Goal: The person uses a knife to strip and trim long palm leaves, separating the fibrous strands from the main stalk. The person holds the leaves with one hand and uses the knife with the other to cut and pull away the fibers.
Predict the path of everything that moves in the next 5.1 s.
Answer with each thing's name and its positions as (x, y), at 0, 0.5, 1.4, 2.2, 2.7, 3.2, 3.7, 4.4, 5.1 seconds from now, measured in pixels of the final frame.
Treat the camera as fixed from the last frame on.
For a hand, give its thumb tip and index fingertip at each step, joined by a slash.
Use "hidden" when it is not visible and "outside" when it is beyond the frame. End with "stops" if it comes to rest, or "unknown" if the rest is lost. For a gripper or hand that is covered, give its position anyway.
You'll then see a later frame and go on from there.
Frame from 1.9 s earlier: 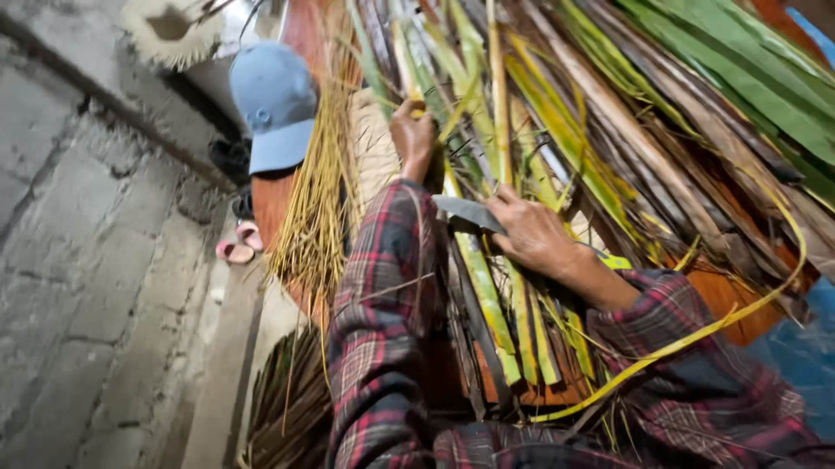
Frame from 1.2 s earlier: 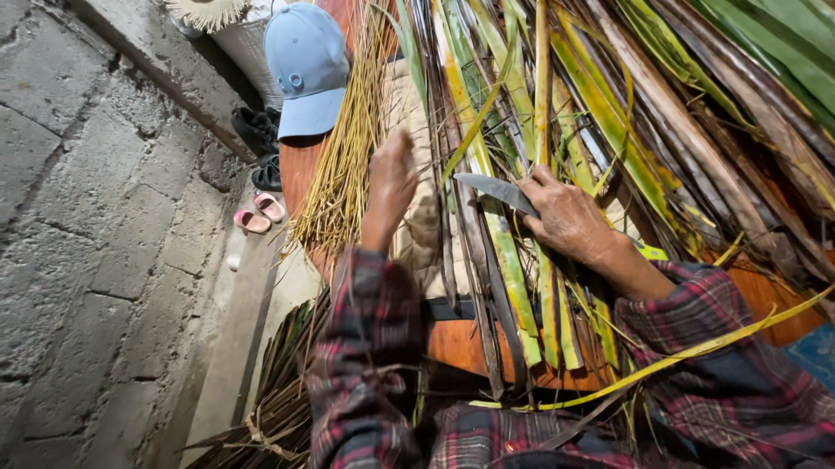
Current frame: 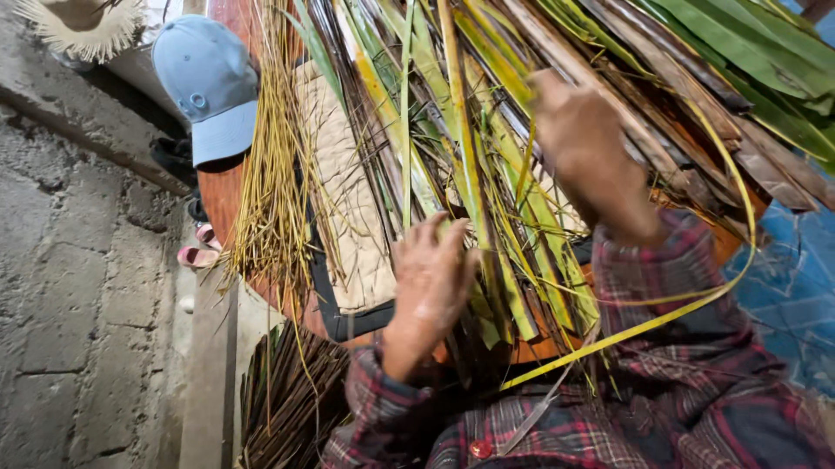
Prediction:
knife with lime-green handle: hidden hidden (513, 175) (500, 164) (531, 168) (559, 172) (571, 179) (572, 182) (573, 175)
long yellow-green palm leaf with thin midrib: hidden hidden (420, 137) (429, 125) (445, 101) (443, 111) (444, 119) stops
bunch of green and brown leaf strips: (437, 208) (454, 208) (404, 191) (406, 200) stops
left hand: (477, 252)/(465, 223) (557, 233)/(548, 213) (409, 165)/(388, 157) (466, 155)/(456, 162) (446, 165)/(442, 156) (437, 176)/(431, 173) (438, 190)/(432, 182) (433, 190)/(434, 190) (434, 189)/(439, 189)
right hand: (536, 101)/(528, 86) (556, 137)/(571, 119) (527, 149)/(519, 143) (474, 187)/(461, 172) (509, 122)/(504, 133) (493, 175)/(478, 141) (497, 182)/(484, 156) (491, 183)/(479, 153) (497, 173)/(484, 137)

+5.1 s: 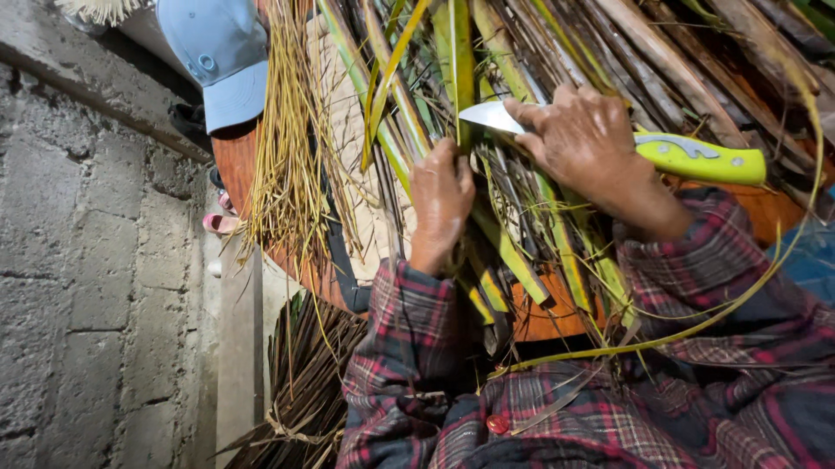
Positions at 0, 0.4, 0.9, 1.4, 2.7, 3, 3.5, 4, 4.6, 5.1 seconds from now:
knife with lime-green handle: (611, 141) (616, 154) (606, 154) (605, 154) (575, 105) (594, 84) (626, 74) (653, 40) (604, 66) (567, 74)
long yellow-green palm leaf with thin midrib: (462, 78) (467, 78) (465, 77) (466, 77) (495, 108) (505, 143) (474, 122) (526, 159) (360, 123) (432, 130)
left hand: (454, 156)/(460, 156) (455, 160)/(454, 158) (450, 159)/(449, 155) (449, 159)/(449, 158) (472, 199)/(470, 207) (465, 253)/(456, 261) (448, 208)/(450, 218) (526, 234)/(532, 218) (455, 97)/(442, 89) (506, 135)/(515, 131)
right hand: (524, 139)/(510, 98) (519, 157)/(509, 126) (508, 156)/(500, 132) (507, 153)/(497, 127) (505, 104)/(496, 63) (526, 74)/(524, 31) (562, 54)/(566, 10) outside (570, 59)/(560, 38) (557, 81)/(544, 56)

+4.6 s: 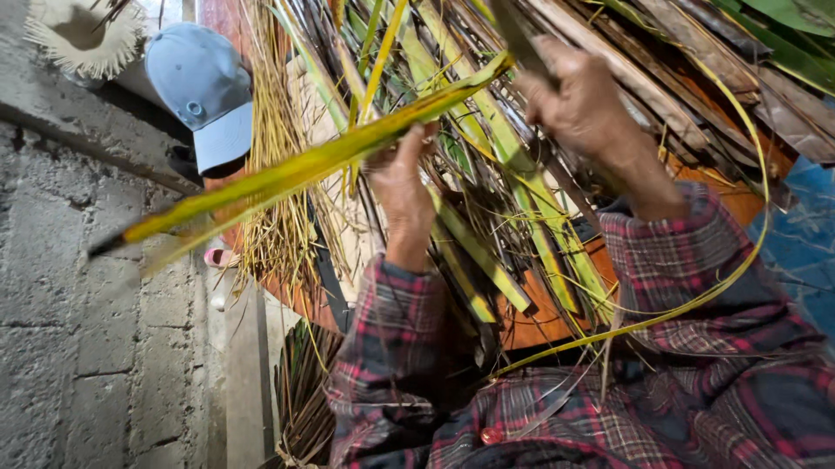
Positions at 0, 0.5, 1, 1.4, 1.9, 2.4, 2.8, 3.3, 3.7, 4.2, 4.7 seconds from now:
knife with lime-green handle: (551, 86) (523, 95) (521, 97) (534, 103) (561, 170) (568, 176) (548, 163) (531, 156) (557, 114) (555, 136) (556, 144)
long yellow-green palm leaf with thin midrib: (333, 156) (405, 155) (416, 152) (403, 143) (393, 155) (416, 172) (415, 176) (411, 205) (423, 239) (386, 213) (384, 220)
left hand: (418, 125)/(406, 119) (469, 156)/(480, 151) (425, 167)/(411, 140) (407, 144)/(409, 140) (394, 158)/(400, 145) (418, 164)/(429, 156) (416, 168)/(424, 161) (412, 192)/(420, 189) (432, 226)/(430, 239) (386, 218)/(386, 219) (501, 186)/(508, 168)
right hand: (518, 83)/(508, 65) (515, 101)/(501, 80) (522, 108)/(498, 84) (486, 108)/(479, 41) (469, 164)/(450, 120) (473, 169)/(462, 133) (467, 155)/(483, 123) (451, 171)/(456, 130) (477, 101)/(497, 78) (486, 127)/(497, 84) (482, 133)/(496, 89)

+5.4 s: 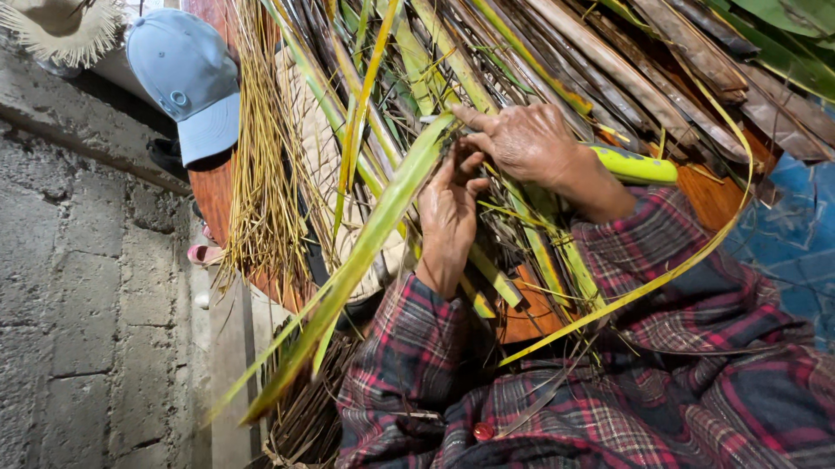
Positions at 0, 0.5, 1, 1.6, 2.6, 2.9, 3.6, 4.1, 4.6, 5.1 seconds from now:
knife with lime-green handle: (549, 146) (557, 150) (546, 144) (529, 137) (498, 134) (524, 108) (524, 100) (513, 102) (501, 109) (501, 113)
long yellow-green palm leaf with thin midrib: (365, 248) (247, 151) (248, 104) hidden (447, 69) (475, 68) (478, 63) hidden hidden hidden
left hand: (454, 158)/(459, 141) (427, 138)/(426, 128) (404, 144)/(417, 140) (450, 149)/(456, 152) (474, 158)/(472, 158) (492, 175)/(487, 176) (439, 151)/(459, 121) (481, 210)/(513, 192) (370, 182)/(347, 175) (384, 155)/(348, 157)
right hand: (469, 137)/(452, 108) (465, 137)/(453, 137) (473, 128)/(478, 153) (470, 114)/(468, 129) (478, 147)/(456, 133) (480, 103)/(472, 102) (481, 91)/(479, 86) (475, 101)/(478, 105) (468, 117)/(470, 119) (471, 118)/(468, 122)

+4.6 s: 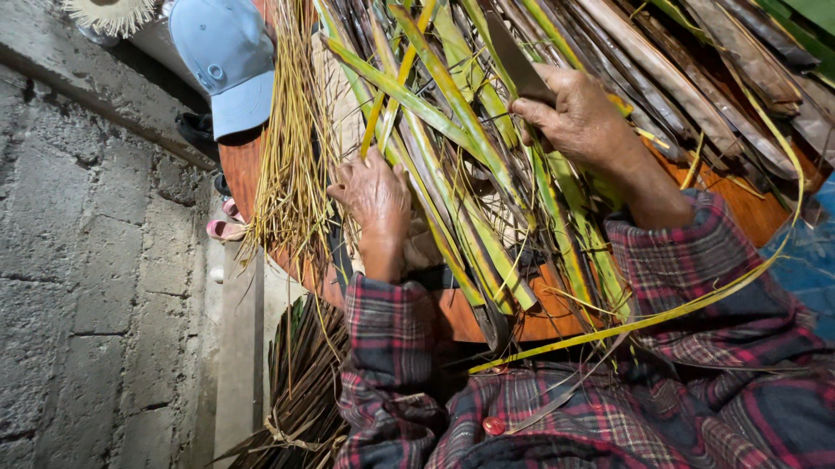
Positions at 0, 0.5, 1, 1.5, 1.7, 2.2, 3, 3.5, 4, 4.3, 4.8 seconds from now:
knife with lime-green handle: (545, 102) (545, 105) (547, 105) (551, 110) (533, 126) (609, 75) (525, 139) (504, 193) (507, 192) stops
long yellow-green palm leaf with thin midrib: hidden hidden hidden hidden (436, 72) (412, 99) (462, 76) (498, 61) (515, 63) (515, 66) (523, 66)
bunch of green and brown leaf strips: (431, 176) (435, 171) (480, 149) (466, 168) (473, 175) stops
left hand: (399, 167)/(377, 159) (417, 141)/(380, 140) (472, 127)/(444, 112) (457, 124)/(428, 98) (477, 128)/(487, 114) (453, 132)/(448, 141) (465, 134)/(477, 133) (468, 150)/(471, 152) (467, 162)/(472, 155) stops
right hand: (511, 107)/(513, 109) (514, 109)/(510, 112) (511, 108)/(512, 115) (509, 115)/(519, 123) (499, 130)/(503, 137) (568, 58)/(551, 76) (506, 128)/(497, 131) (489, 180)/(476, 142) (493, 173)/(479, 142) stops

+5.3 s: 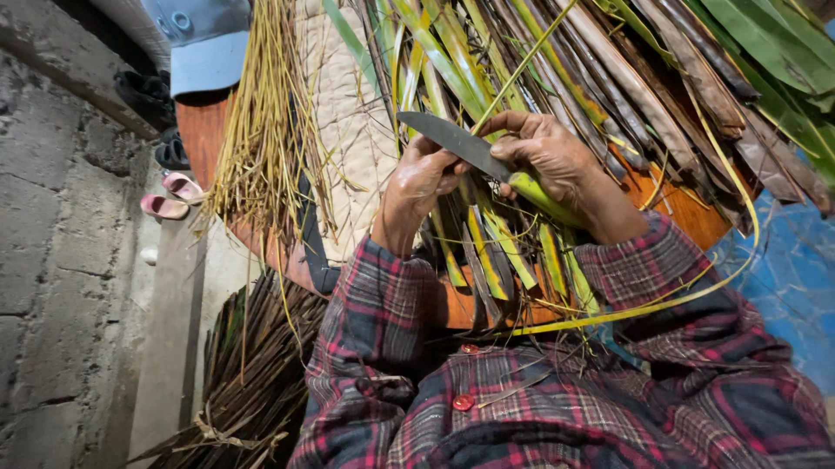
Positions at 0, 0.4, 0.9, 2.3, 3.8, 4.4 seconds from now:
knife with lime-green handle: (502, 171) (518, 149) (541, 129) (501, 179) (500, 179) (547, 129)
long yellow-green palm leaf with thin midrib: (526, 63) (526, 71) (539, 67) (536, 70) (531, 67) (556, 55)
left hand: (465, 151)/(466, 139) (473, 146)/(470, 148) (469, 153)/(465, 156) (469, 154)/(471, 152) (470, 154)/(471, 151) (464, 156)/(460, 171)
right hand: (489, 151)/(478, 130) (513, 130)/(507, 114) (537, 112)/(529, 93) (487, 158)/(480, 137) (487, 163)/(478, 141) (544, 113)/(537, 89)

